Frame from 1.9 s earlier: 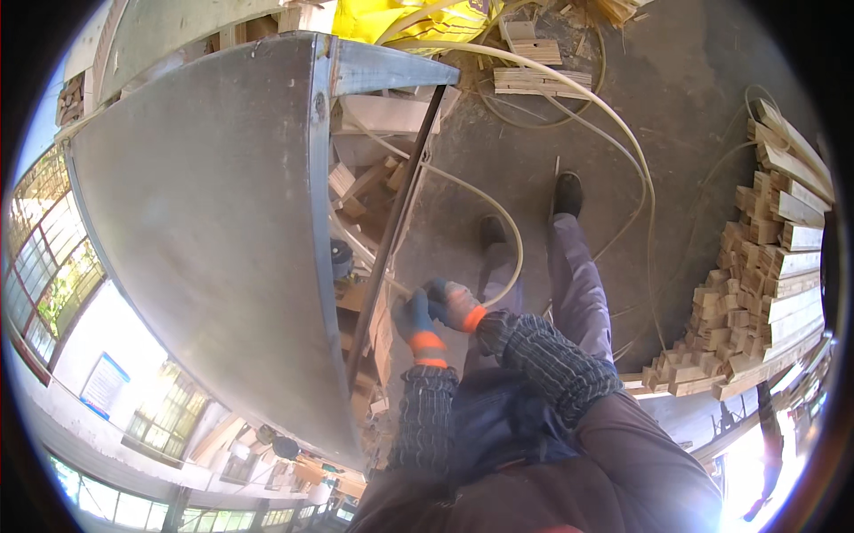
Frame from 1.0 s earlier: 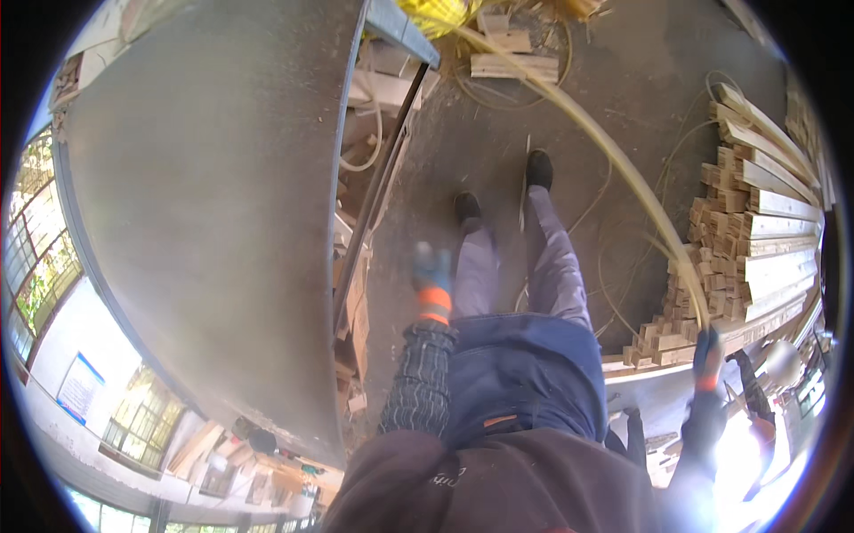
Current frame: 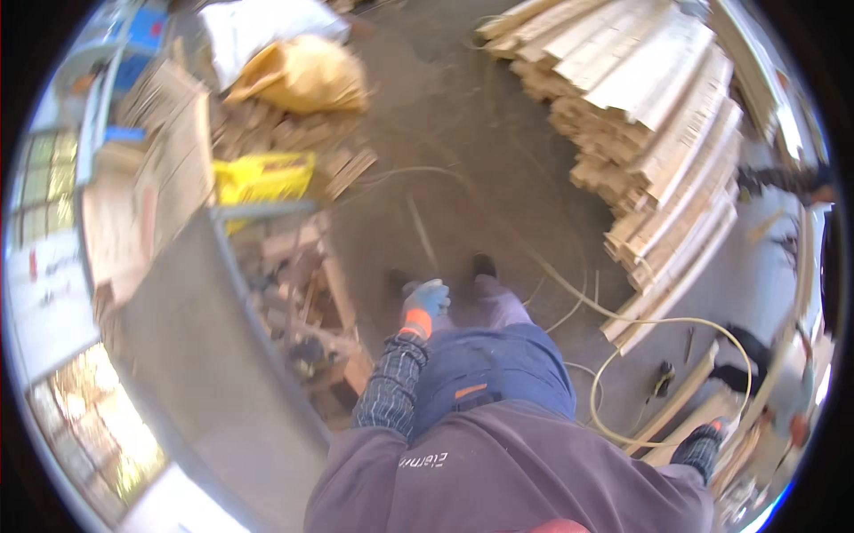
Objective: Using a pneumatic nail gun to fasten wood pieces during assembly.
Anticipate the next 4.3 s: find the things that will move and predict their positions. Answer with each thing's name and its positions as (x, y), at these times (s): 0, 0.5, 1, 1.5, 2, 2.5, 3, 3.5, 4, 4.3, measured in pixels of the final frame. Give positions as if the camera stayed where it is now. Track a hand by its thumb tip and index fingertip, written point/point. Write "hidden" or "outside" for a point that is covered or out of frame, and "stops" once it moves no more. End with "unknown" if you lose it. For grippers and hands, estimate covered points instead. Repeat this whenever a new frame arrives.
pale cream air hose: (654, 322) (558, 447) stops
left hand: (441, 287)/(441, 281) (392, 367)/(386, 361) (422, 469)/(418, 465) (465, 506)/(464, 503) (470, 526)/(472, 523) outside outside stops
right hand: (710, 416)/(713, 417) (645, 311)/(645, 307) (430, 304)/(435, 307) (349, 475)/(349, 472) (385, 509)/(385, 510) outside outside outside outside outside

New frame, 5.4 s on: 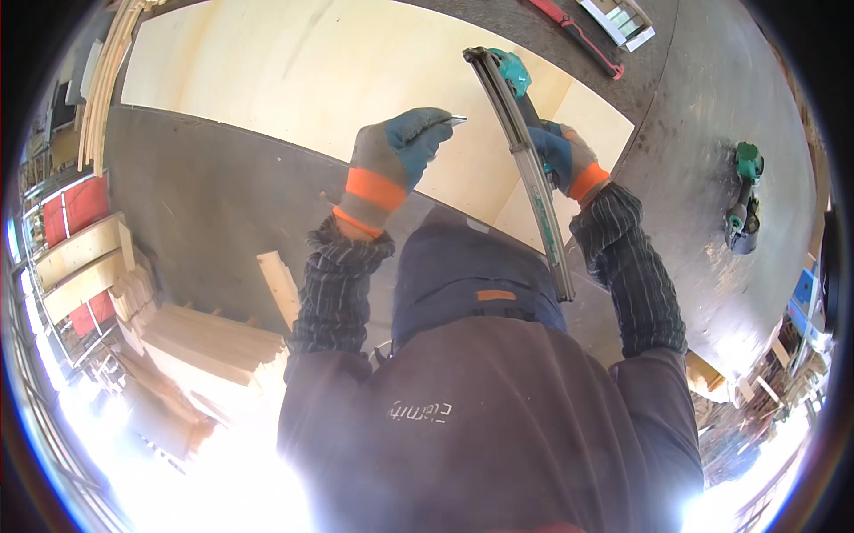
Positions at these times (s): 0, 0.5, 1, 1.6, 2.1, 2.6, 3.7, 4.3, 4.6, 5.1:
teal pneumatic nail gun: (520, 127) (504, 146) (511, 153) (507, 161) (513, 159) (515, 157) (619, 146) (728, 239) (714, 261) (617, 334)
small strip of metal nails: (456, 121) (499, 128) (508, 142) (513, 149) hidden hidden hidden hidden hidden hidden
left hand: (448, 135)/(451, 124) (478, 130)/(496, 114) (477, 140)/(504, 124) (478, 143)/(508, 130) (479, 152)/(488, 128) (504, 137)/(494, 147) (614, 192)/(596, 141) (509, 190)/(510, 165) (531, 163)/(537, 120) (529, 173)/(543, 128)
right hand: (527, 133)/(523, 142) (523, 164)/(514, 168) (527, 177)/(519, 183) (523, 187)/(515, 191) (526, 187)/(514, 193) (528, 185)/(517, 190) (609, 175)/(600, 167) (701, 253)/(702, 249) (693, 278)/(686, 283) (602, 342)/(612, 326)

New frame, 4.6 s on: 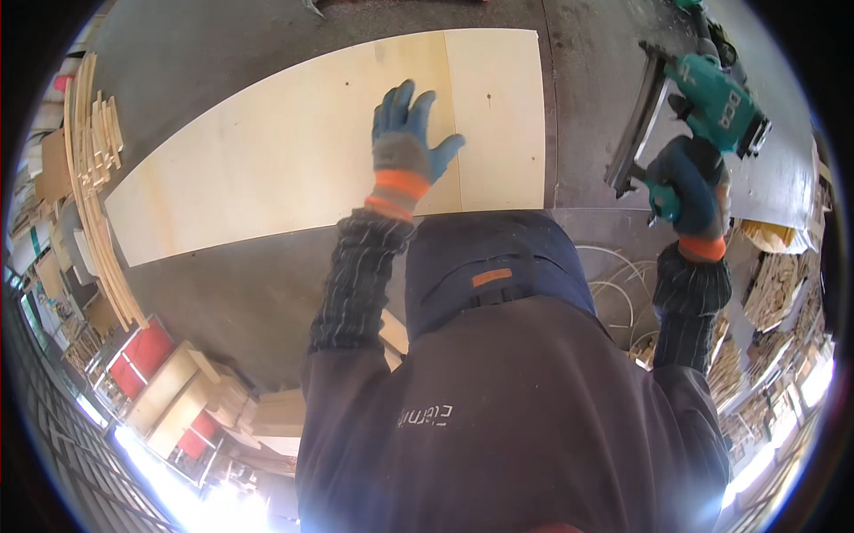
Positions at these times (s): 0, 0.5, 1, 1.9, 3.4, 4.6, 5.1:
teal pneumatic nail gun: (694, 127) (640, 257) (617, 307) (641, 259) (656, 173) stops
long plywood panel: (320, 147) (320, 147) (320, 147) (342, 136) (347, 156) (359, 190) (352, 194)
left hand: (457, 138)/(433, 99) (472, 143)/(454, 96) (533, 217)/(547, 181) (535, 60)/(518, 25) (515, 45)/(490, 35) (534, 94)/(527, 91) (522, 98)/(517, 95)
right hand: (680, 161)/(676, 170) (625, 274)/(631, 251) (596, 313)/(598, 298) (630, 265)/(644, 250) (532, 204)/(545, 188) (542, 236)/(521, 237) (611, 199)/(618, 189)

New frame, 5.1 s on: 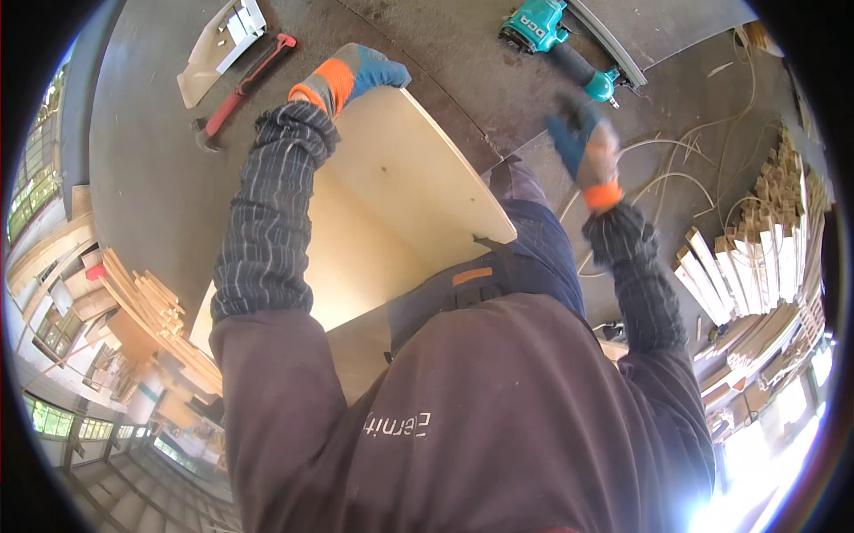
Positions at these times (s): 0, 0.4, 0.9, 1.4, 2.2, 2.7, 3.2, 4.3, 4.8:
teal pneumatic nail gun: (567, 47) (567, 37) (561, 231) (543, 246) (539, 243) (544, 219) (499, 78) (448, 203) (367, 405)
long plywood panel: (350, 247) (357, 240) (361, 250) (362, 250) (367, 246) (368, 232) (263, 255) (334, 415) (334, 415)
left hand: (397, 87)/(396, 85) (397, 77)/(405, 72) (406, 80)/(414, 71) (413, 70)/(421, 64) (411, 72)/(421, 65) (390, 58)/(402, 51) (381, 49)/(385, 42) (476, 260)/(455, 227) (383, 400)/(371, 388)
right hand: (551, 115)/(557, 97) (571, 49)/(585, 28) (581, 254)/(573, 217) (550, 273)/(552, 254) (549, 273)/(548, 248) (549, 250)/(548, 226) (543, 91)/(544, 80) (451, 201)/(426, 176) (370, 399)/(360, 390)

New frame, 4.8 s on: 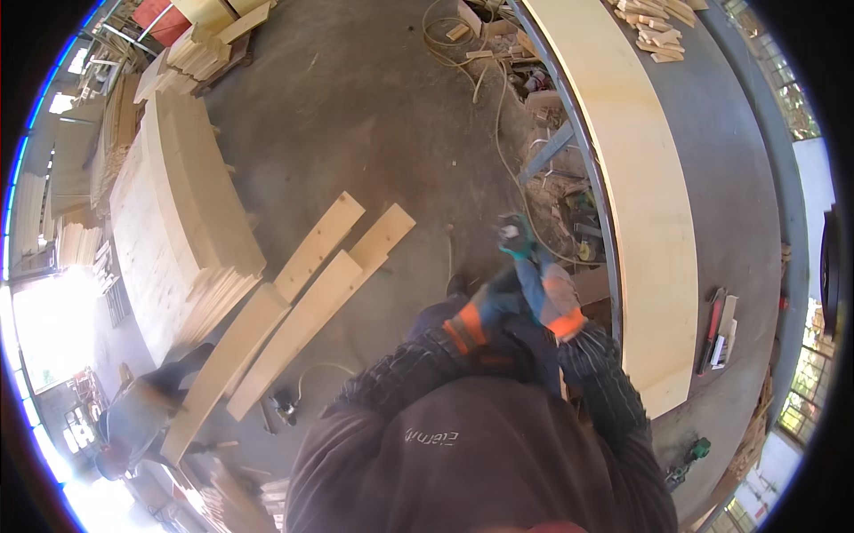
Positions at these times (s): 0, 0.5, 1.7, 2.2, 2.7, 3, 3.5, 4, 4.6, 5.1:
teal pneumatic nail gun: (520, 253) (378, 97) (386, 43) (385, 43) (363, 38) (335, 37) (365, 6) (383, 23) (351, 57) (485, 33)
yellow air hose: (474, 67) (474, 67) (477, 72) (465, 80) (427, 95) (367, 69) outside (465, 21) (454, 52) (573, 62)
left hand: (537, 305)/(547, 284) (411, 156)/(419, 152) (410, 82)/(414, 90) (409, 80)/(413, 91) (385, 62)/(396, 65) (360, 43)/(361, 50) (392, 19)/(381, 13) (411, 41)/(401, 41) (380, 61)/(378, 60) (493, 37)/(492, 41)
right hand: (528, 266)/(536, 247) (407, 130)/(400, 112) (482, 61)/(479, 55) (467, 67)/(471, 67) (457, 74)/(466, 73) (423, 41)/(428, 44) outside outside (472, 31)/(467, 40) (537, 128)/(528, 125)

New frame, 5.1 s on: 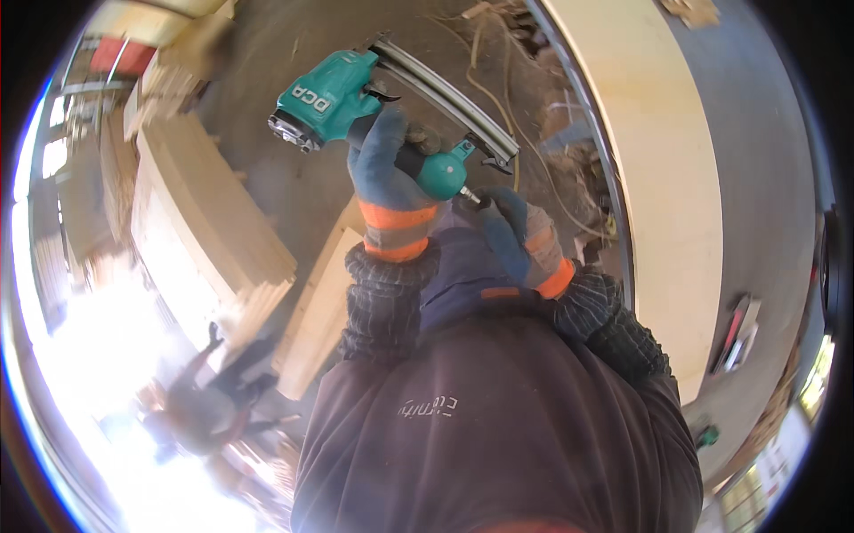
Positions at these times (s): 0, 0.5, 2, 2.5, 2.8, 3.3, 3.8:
teal pneumatic nail gun: (380, 117) (461, 225) outside (659, 484) stops
long plywood panel: (660, 173) (660, 173) (660, 173) (680, 364) (667, 361) (669, 376) (667, 379)
yellow air hose: (514, 133) (606, 513) outside (620, 496) (648, 503) stops
left hand: (392, 120)/(396, 121) (501, 296)/(490, 285) (643, 448)/(660, 437) (684, 406)/(705, 383) (683, 392)/(699, 367) (682, 376)/(690, 354) (684, 382)/(691, 361)
right hand: (483, 215)/(476, 203) (469, 327)/(470, 304) (590, 512)/(603, 512) (634, 469)/(647, 467) (627, 446)/(629, 444) (622, 423)/(626, 420) (628, 424)/(623, 420)

